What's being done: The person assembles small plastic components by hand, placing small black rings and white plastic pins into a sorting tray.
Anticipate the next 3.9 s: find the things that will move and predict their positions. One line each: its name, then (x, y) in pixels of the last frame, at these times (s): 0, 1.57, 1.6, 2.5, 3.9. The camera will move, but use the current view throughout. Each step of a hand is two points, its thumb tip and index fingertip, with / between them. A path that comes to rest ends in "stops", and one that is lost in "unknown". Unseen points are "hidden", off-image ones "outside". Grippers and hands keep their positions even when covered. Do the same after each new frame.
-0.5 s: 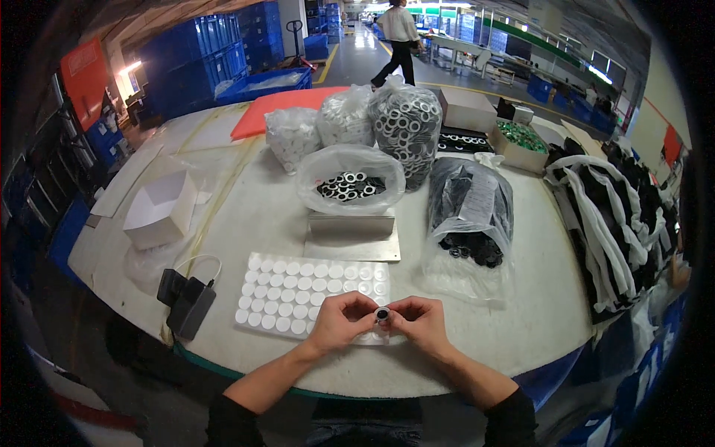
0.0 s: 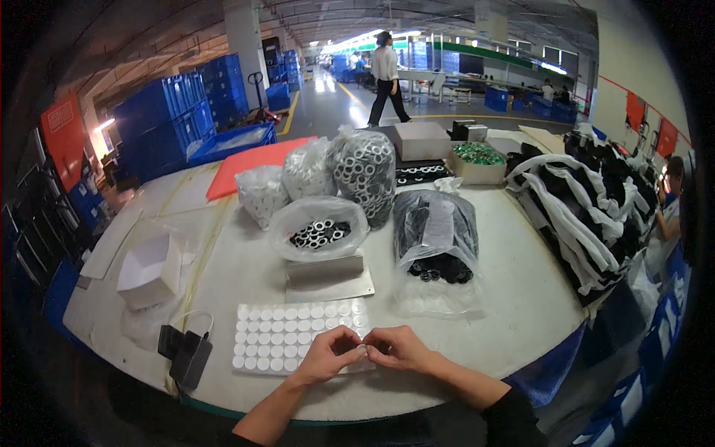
black plastic ring: hidden (436, 276) (429, 277) (365, 324) (361, 332)
white ring sticker: hidden hidden hidden (316, 316) (359, 329)
left hand: (362, 351)/(360, 344) (316, 330)/(313, 325) (318, 341)/(314, 336) (310, 311)/(309, 311) (358, 327)/(354, 323)
right hand: (367, 350)/(366, 343) (442, 285)/(440, 274) (436, 287)/(435, 275) (370, 327)/(367, 325) (367, 332)/(361, 331)

